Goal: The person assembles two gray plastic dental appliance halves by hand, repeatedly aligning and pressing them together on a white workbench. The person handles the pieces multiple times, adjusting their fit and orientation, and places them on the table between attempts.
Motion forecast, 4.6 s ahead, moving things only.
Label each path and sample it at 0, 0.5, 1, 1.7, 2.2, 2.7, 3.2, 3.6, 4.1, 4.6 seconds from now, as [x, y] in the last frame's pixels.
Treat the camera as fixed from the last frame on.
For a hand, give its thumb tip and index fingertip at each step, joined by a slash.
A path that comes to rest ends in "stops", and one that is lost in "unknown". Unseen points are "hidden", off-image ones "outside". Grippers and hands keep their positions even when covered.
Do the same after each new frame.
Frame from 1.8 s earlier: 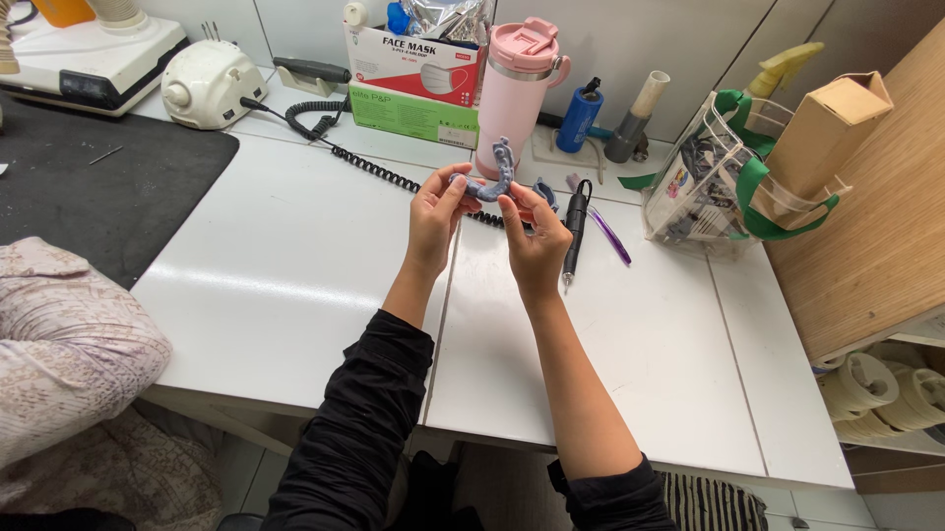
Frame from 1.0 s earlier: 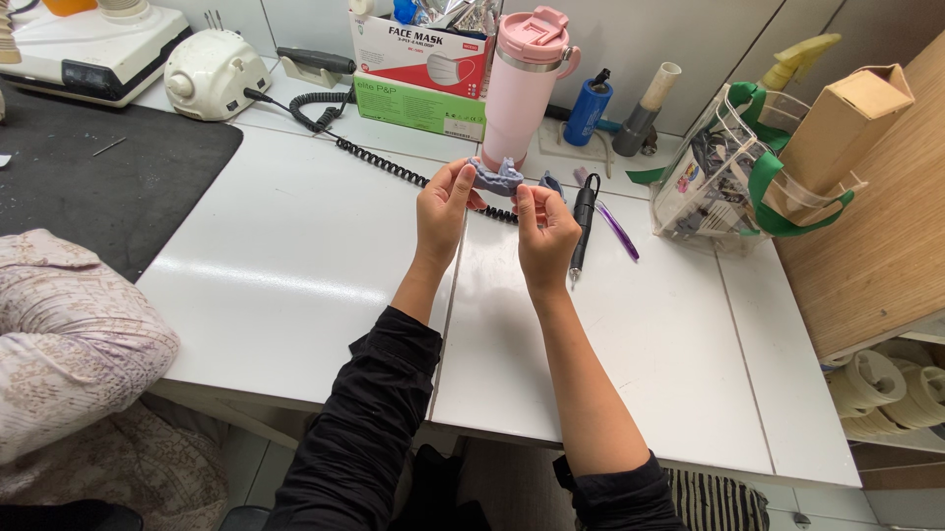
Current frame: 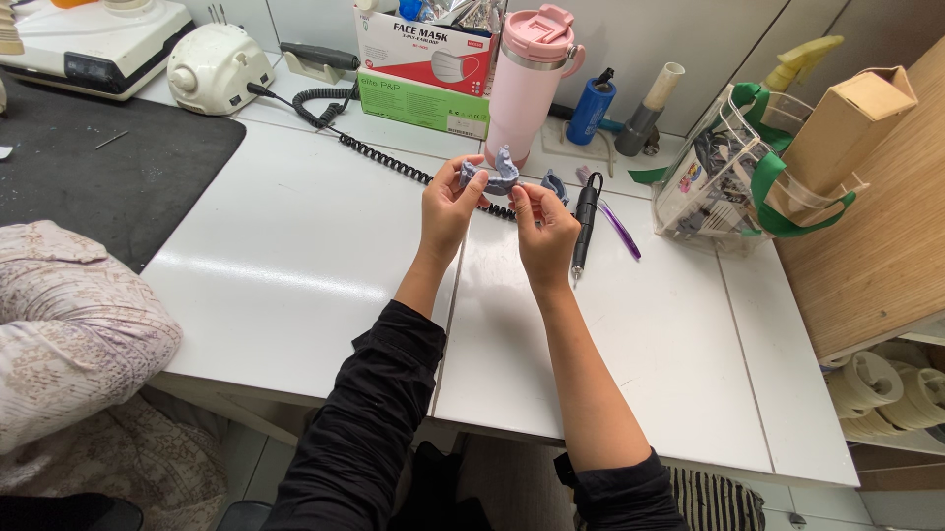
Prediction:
gray dental arch model with posts: [495, 177] [477, 174] [492, 249] [499, 265] [488, 262] [475, 258] stops
gray upper dental arch model: [552, 183] [552, 183] [552, 183] [552, 183] [523, 195] [490, 191] [431, 165] [442, 168] [438, 169] [460, 168]
gray lower dental arch model: [558, 193] [558, 193] [558, 193] [558, 193] [520, 212] [496, 235] [519, 229] [518, 209] [523, 204] [519, 184]
left hand: [482, 174]/[482, 157] [453, 165]/[458, 159] [472, 204]/[471, 201] [483, 210]/[486, 197] [501, 229]/[513, 180] [487, 204]/[484, 181] [424, 161]/[439, 165] [433, 166]/[439, 156] [419, 162]/[430, 151] [443, 165]/[443, 140]
right hand: [515, 190]/[516, 184] [564, 187]/[568, 176] [545, 213]/[559, 191] [548, 213]/[555, 200] [535, 203]/[541, 195] [509, 199]/[514, 189] [525, 243]/[544, 246] [531, 217]/[544, 215] [529, 210]/[522, 212] [509, 196]/[527, 176]

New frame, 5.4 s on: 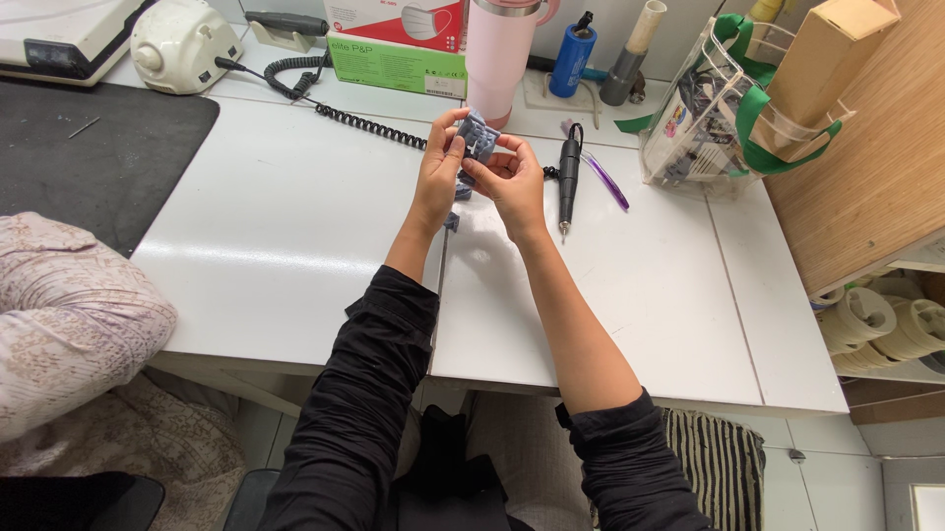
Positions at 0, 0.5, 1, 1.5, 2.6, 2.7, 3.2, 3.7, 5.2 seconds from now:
right hand: [467, 161]/[487, 140] [469, 160]/[486, 141] [470, 159]/[488, 139] [465, 161]/[488, 139] [476, 152]/[497, 132] stops

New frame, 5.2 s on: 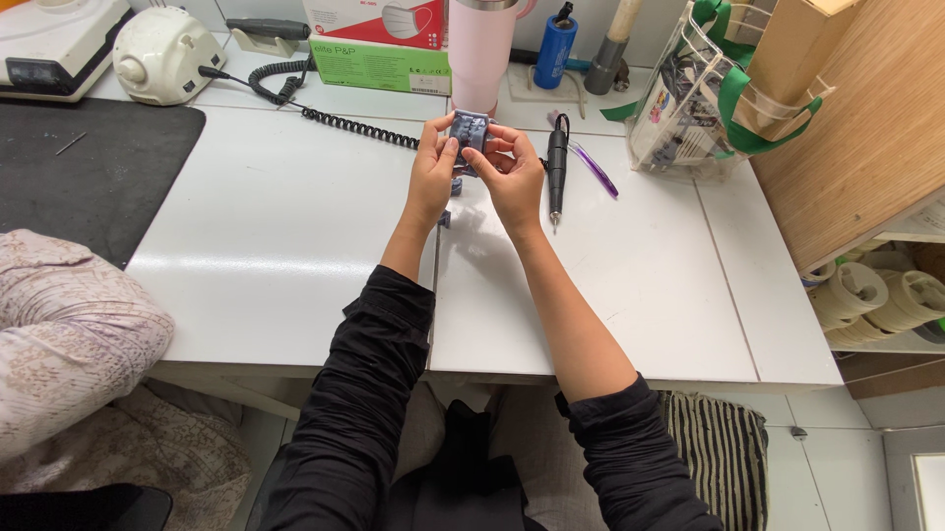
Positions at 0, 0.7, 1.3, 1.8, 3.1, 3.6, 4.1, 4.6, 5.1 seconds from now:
gray upper dental arch model: [462, 130] [407, 126] [457, 138] [554, 250] [359, 118] [498, 179] [506, 172] [505, 163] [514, 171]
gray lower dental arch model: [478, 136] [426, 116] [468, 129] [562, 222] [370, 108] [513, 176] [518, 183] [518, 175] [526, 182]
black corded rotary handpiece: [557, 170] [541, 139] [534, 153] [355, 187] [250, 140] stops
left hand: [453, 140]/[459, 117] [418, 120]/[412, 114] [480, 151]/[445, 114] [550, 269]/[548, 223] [388, 119]/[348, 92] [510, 197]/[505, 157] [528, 193]/[514, 144] [521, 185]/[507, 141] [526, 192]/[517, 145]
right hand: [469, 152]/[487, 128] [523, 136]/[539, 121] [529, 153]/[531, 164] [368, 208]/[376, 209] [432, 94]/[405, 105] [555, 157]/[522, 163] [576, 136]/[532, 157] [567, 150]/[521, 146] [572, 142]/[531, 154]

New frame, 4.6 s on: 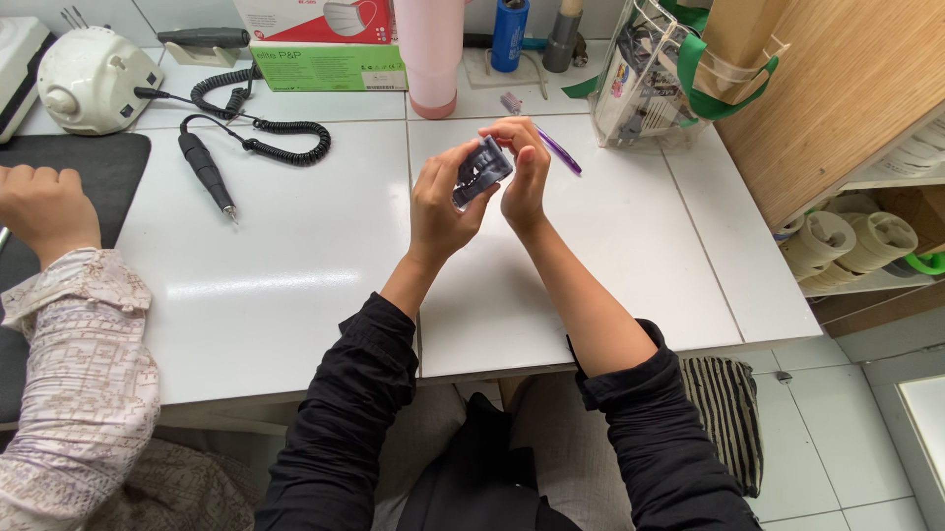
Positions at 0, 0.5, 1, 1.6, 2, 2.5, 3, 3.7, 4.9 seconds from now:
gray upper dental arch model: [475, 165] [486, 173] [447, 136] [488, 100] [429, 151] [404, 135] [403, 138] [429, 147] [437, 154]
gray lower dental arch model: [490, 177] [500, 183] [449, 157] [464, 166] [464, 166] [501, 140] [491, 135] [452, 133] [434, 135]
left hand: [495, 186]/[475, 144] [501, 192]/[486, 147] [440, 167]/[433, 119] [440, 161]/[434, 131] [430, 149]/[421, 125] [438, 159]/[382, 114] [434, 155]/[383, 122] [416, 144]/[400, 126] [430, 144]/[409, 123]
right hand: [538, 147]/[491, 144] [542, 138]/[502, 152] [456, 170]/[462, 111] [477, 141]/[488, 139] [451, 169]/[446, 159] [496, 163]/[504, 141] [513, 124]/[505, 111] [470, 137]/[456, 127] [460, 144]/[455, 132]

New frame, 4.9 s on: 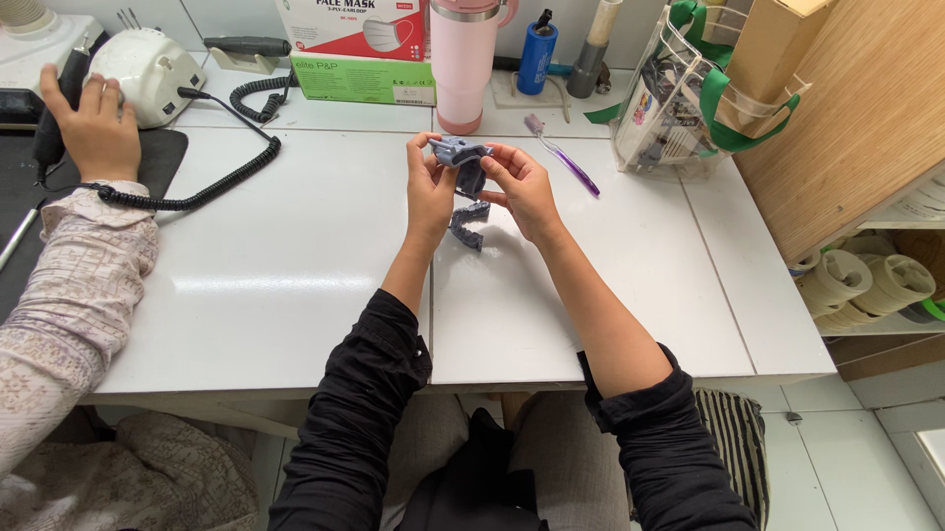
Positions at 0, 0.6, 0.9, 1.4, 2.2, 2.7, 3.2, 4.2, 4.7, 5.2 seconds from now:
gray upper dental arch model: [464, 168] [457, 166] [465, 159] [481, 154] [471, 147] [475, 159] [470, 167] [507, 184] stops
gray lower dental arch model: [462, 150] [457, 150] [465, 143] [493, 148] [474, 164] [490, 160] [489, 175] [517, 174] [512, 172] [501, 175]
left hand: [457, 159]/[439, 138] [462, 158]/[438, 136] [466, 160]/[446, 127] [497, 187]/[454, 135] [491, 180]/[444, 131] [493, 190]/[454, 133] [483, 172]/[464, 144] [516, 204]/[490, 163] [502, 197]/[477, 155] [483, 195]/[474, 157]
right hand: [487, 160]/[482, 149] [478, 171]/[479, 142] [472, 176]/[475, 146] [491, 174]/[502, 137] [485, 177]/[497, 128] [496, 151]/[497, 137] [505, 152]/[504, 132] [555, 135]/[527, 149] [559, 137]/[531, 136] [538, 136]/[518, 146]

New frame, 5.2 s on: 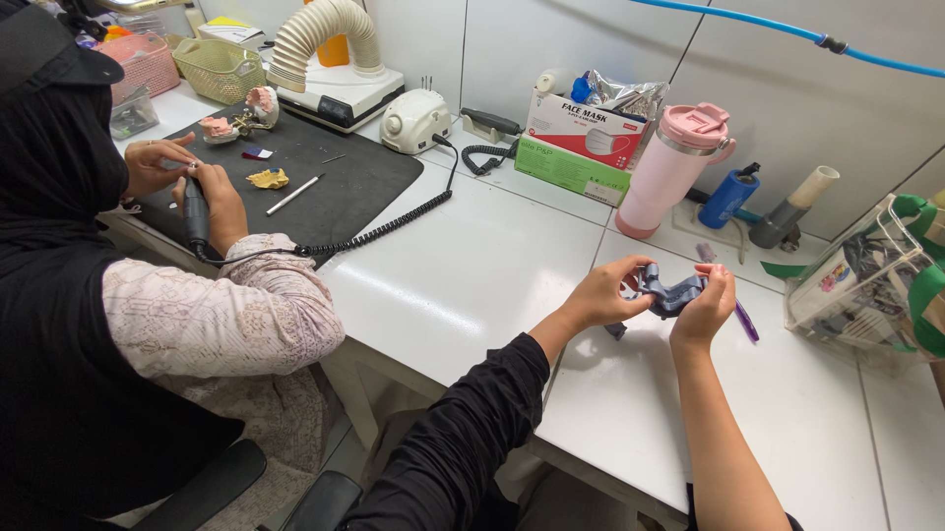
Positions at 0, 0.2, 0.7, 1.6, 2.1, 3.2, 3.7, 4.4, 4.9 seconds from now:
gray upper dental arch model: [669, 298] [662, 290] [645, 272] [642, 275] [634, 290] [626, 281] [627, 280] [627, 277] [639, 273]
gray lower dental arch model: [675, 289] [667, 282] [650, 262] [646, 266] [641, 282] [635, 275] [634, 274] [635, 272] [645, 267]
left hand: [651, 299]/[654, 265] [644, 292]/[650, 258] [625, 271]/[632, 237] [627, 271]/[627, 246] [623, 277]/[621, 246] [612, 267]/[615, 248] [609, 267]/[616, 252] [613, 269]/[622, 249] [629, 265]/[611, 241]
right hand: [723, 270]/[697, 271] [710, 266]/[689, 272] [667, 268]/[679, 254] [664, 275]/[679, 250] [659, 287]/[660, 259] [670, 279]/[662, 248] [652, 274]/[659, 252] [654, 274]/[661, 251] [671, 269]/[672, 251]

